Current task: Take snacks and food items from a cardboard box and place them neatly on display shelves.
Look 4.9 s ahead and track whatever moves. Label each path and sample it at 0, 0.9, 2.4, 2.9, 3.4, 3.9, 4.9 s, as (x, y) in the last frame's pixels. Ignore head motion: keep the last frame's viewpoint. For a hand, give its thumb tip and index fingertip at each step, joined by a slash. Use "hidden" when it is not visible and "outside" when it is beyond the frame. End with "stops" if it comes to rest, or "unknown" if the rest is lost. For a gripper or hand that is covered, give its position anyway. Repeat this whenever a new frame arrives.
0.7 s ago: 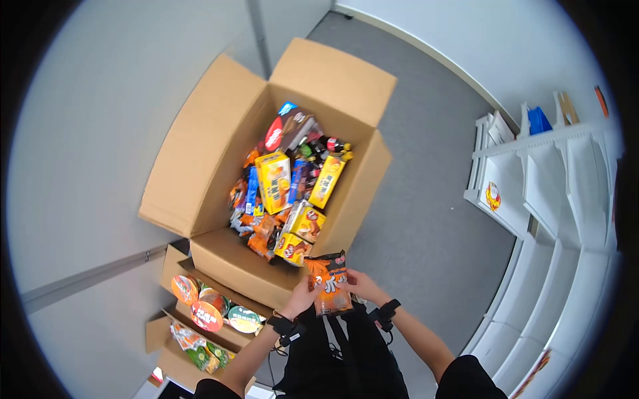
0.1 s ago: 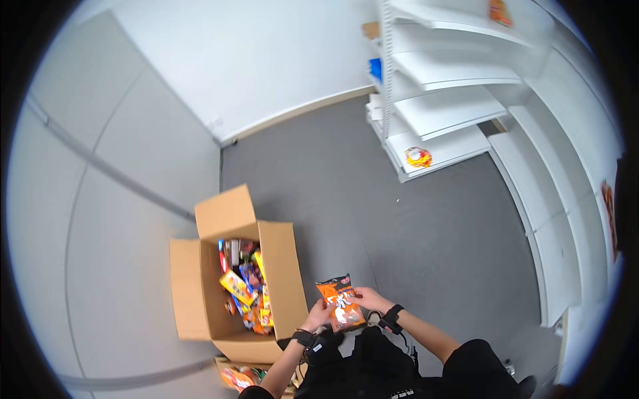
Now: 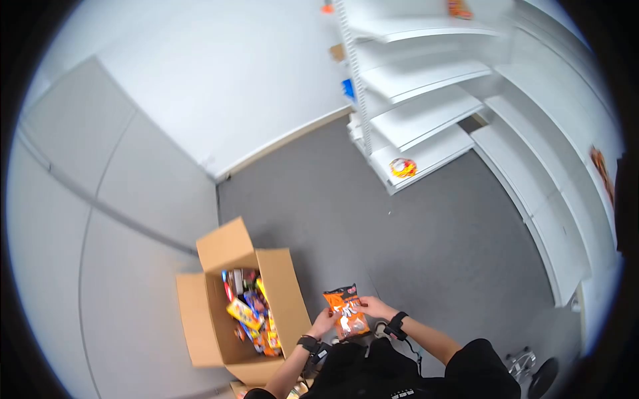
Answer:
orange snack bag with black edges: (346, 311) (446, 244) (549, 228) (583, 197) (593, 187) (606, 169) (603, 174)
left hand: (339, 312)/(336, 312) (444, 230)/(440, 227) (558, 211)/(556, 211) (589, 178)/(587, 179) (600, 170)/(597, 172) (612, 159)/(608, 156) (601, 154)/(600, 153)
right hand: (353, 307)/(353, 306) (456, 239)/(457, 239) (567, 219)/(566, 223) (595, 185)/(595, 190) (603, 181)/(602, 183) (614, 167)/(614, 169) (604, 158)/(603, 159)

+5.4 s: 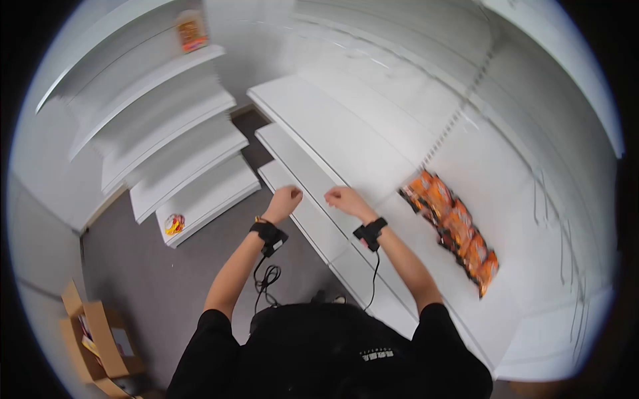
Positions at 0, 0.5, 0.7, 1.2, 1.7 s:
left hand: (300, 195)/(299, 193) (169, 259)/(170, 257) (147, 289)/(149, 289) (121, 316)/(125, 317) (107, 328)/(112, 329)
right hand: (328, 197)/(328, 198) (192, 242)/(195, 242) (161, 270)/(163, 269) (123, 285)/(126, 286) (112, 299)/(115, 301)

